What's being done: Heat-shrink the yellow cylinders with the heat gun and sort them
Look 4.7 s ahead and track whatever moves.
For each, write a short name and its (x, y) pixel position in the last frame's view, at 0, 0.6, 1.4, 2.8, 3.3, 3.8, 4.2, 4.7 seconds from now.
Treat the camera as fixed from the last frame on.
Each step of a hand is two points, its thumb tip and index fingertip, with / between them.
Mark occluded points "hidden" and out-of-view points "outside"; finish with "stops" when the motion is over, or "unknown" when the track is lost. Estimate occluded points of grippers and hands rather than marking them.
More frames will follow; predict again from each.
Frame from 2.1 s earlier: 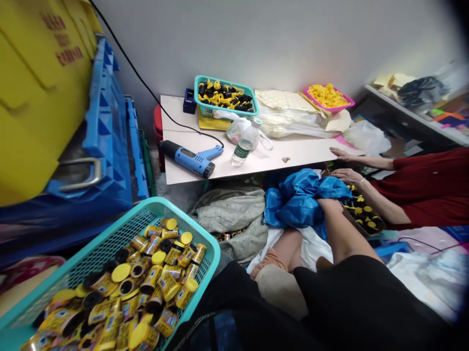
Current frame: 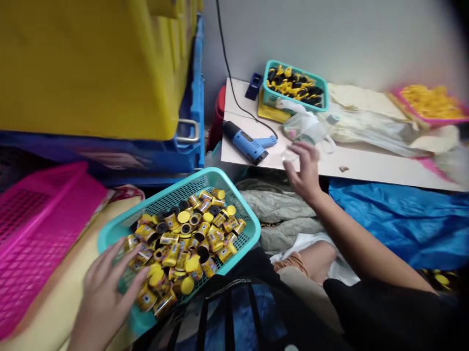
grey woven sack: (278, 214) (278, 214) (278, 214) (272, 213) (269, 213) (266, 211) (269, 214) (264, 212)
yellow cylinder: hidden (220, 210) (246, 210) hidden hidden hidden hidden hidden
yellow cylinder: hidden (154, 252) (224, 227) hidden (205, 236) (193, 230) (185, 235) (191, 237)
right hand: (283, 165)/(285, 153) (216, 218)/(211, 206) (249, 222)/(249, 201) (260, 203)/(262, 201) (251, 184)/(253, 181) (252, 178)/(254, 178) (263, 184)/(262, 185) (247, 167)/(250, 166)

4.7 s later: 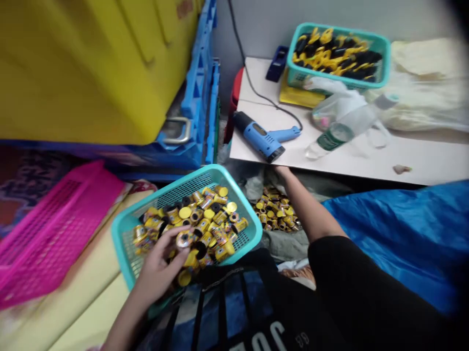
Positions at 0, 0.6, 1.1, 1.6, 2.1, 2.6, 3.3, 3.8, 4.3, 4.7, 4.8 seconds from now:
grey woven sack: (278, 214) (246, 232) stops
yellow cylinder: (185, 239) (179, 249) hidden hidden hidden hidden hidden hidden hidden hidden hidden
yellow cylinder: hidden hidden hidden hidden hidden hidden hidden (203, 218) (186, 243) (278, 195) (276, 198)
left hand: (189, 247)/(187, 230) (186, 255)/(188, 230) (140, 241)/(137, 223) (185, 260)/(191, 244) (164, 268)/(163, 249) (166, 271)/(156, 257) (195, 264)/(196, 254) (169, 266)/(171, 247) (171, 268)/(169, 252) (205, 254)/(214, 237) (206, 261)/(212, 248)
right hand: (262, 164)/(266, 161) (187, 253)/(177, 243) (205, 250)/(193, 248) (215, 240)/(209, 237) (199, 243)/(190, 223) (197, 225)/(190, 220) (271, 203)/(281, 201) (205, 230)/(203, 217) (185, 259)/(188, 236) (270, 200)/(271, 189) (275, 204)/(278, 195)

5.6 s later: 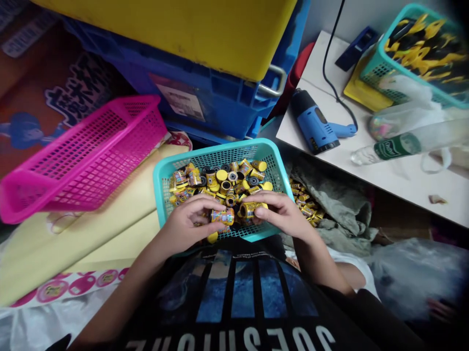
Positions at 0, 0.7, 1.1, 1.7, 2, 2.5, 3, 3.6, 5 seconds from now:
yellow cylinder: hidden hidden hidden (226, 206) (204, 200) (187, 220) (188, 227) (196, 235) (230, 217)
yellow cylinder: hidden hidden (239, 196) (255, 194) hidden hidden hidden hidden hidden
yellow cylinder: hidden hidden hidden hidden hidden hidden (203, 203) (212, 211) (242, 195)
yellow cylinder: hidden hidden hidden hidden hidden (232, 193) (237, 202) (239, 206) hidden
left hand: (225, 224)/(224, 212) (204, 200)/(207, 203) (224, 204)/(216, 201) (225, 214)/(225, 199) (205, 205)/(208, 195) (195, 200)/(198, 198) (201, 207)/(208, 200) (211, 217)/(213, 203) (242, 192)/(238, 205)
right hand: (252, 212)/(241, 203) (241, 203)/(241, 197) (235, 205)/(233, 193) (252, 207)/(253, 189) (241, 209)/(239, 198) (223, 202)/(224, 191) (230, 217)/(232, 195) (233, 218)/(234, 198) (353, 190)/(341, 179)

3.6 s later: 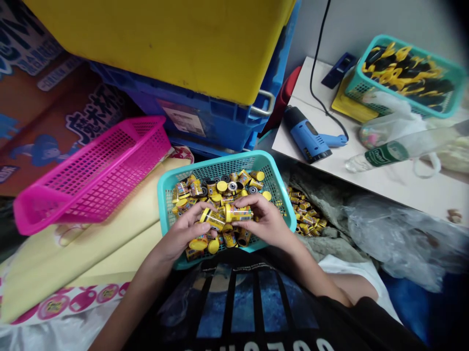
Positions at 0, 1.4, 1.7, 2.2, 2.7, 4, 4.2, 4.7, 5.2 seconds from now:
yellow cylinder: (198, 243) (230, 225) hidden hidden hidden hidden hidden hidden hidden
yellow cylinder: (213, 219) (241, 204) hidden hidden hidden hidden hidden hidden hidden
yellow cylinder: hidden hidden hidden hidden hidden hidden hidden (215, 200) (229, 208)
yellow cylinder: hidden hidden hidden hidden hidden hidden hidden (244, 188) (262, 195)
left hand: (212, 225)/(213, 212) (241, 201)/(238, 213) (232, 203)/(228, 190) (228, 195)/(232, 186) (217, 207)/(211, 191) (274, 201)/(278, 188) (223, 184)/(225, 179) (218, 186)/(217, 194) (234, 220)/(231, 203)
right hand: (233, 226)/(234, 207) (346, 196)/(335, 186) (297, 203)/(288, 191) (296, 198)/(297, 187) (233, 201)/(231, 194) (331, 197)/(332, 185) (278, 188)/(272, 178) (242, 195)/(241, 182) (257, 205)/(256, 189)

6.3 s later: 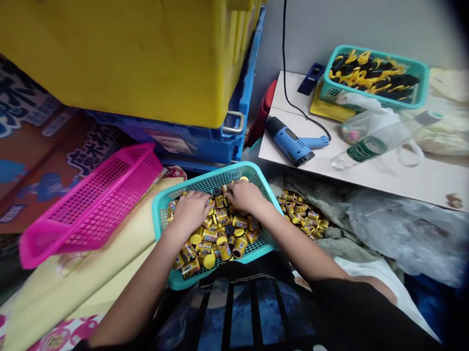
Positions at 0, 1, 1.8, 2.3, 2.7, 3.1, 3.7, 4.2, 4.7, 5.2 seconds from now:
yellow cylinder: hidden (208, 220) (225, 216) (241, 207) hidden hidden hidden hidden hidden hidden
yellow cylinder: hidden (239, 209) (245, 196) (255, 202) hidden hidden hidden hidden hidden hidden
yellow cylinder: hidden hidden hidden hidden hidden hidden (190, 229) (195, 231) (201, 229) (247, 209)
yellow cylinder: hidden hidden hidden hidden hidden hidden (225, 210) (223, 217) (224, 223) (291, 188)
left hand: (210, 204)/(210, 202) (211, 228)/(209, 216) (218, 214)/(217, 210) (253, 211)/(253, 192) (202, 222)/(201, 215) (196, 245)/(191, 235) (189, 231)/(192, 224) (197, 243)/(191, 229) (200, 241)/(197, 226) (251, 217)/(252, 200)
right hand: (226, 194)/(229, 192) (235, 222)/(232, 204) (248, 200)/(240, 192) (260, 208)/(242, 197) (323, 197)/(322, 194) (266, 207)/(262, 205) (222, 217)/(216, 208) (219, 228)/(215, 210) (217, 233)/(217, 218) (295, 191)/(287, 182)

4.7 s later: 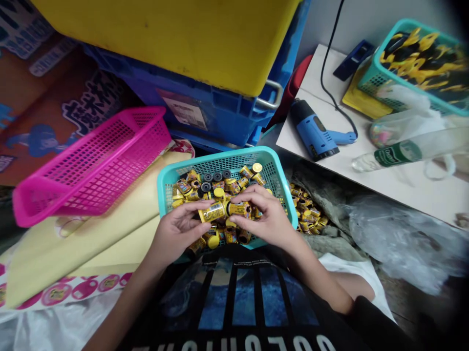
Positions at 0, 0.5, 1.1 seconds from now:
yellow cylinder: (213, 212) (267, 198) hidden
yellow cylinder: (239, 209) (321, 183) hidden
left hand: (210, 223)/(208, 207) (271, 207)/(273, 190) (209, 202)/(210, 199)
right hand: (231, 219)/(232, 202) (328, 187)/(316, 176) (241, 202)/(236, 195)

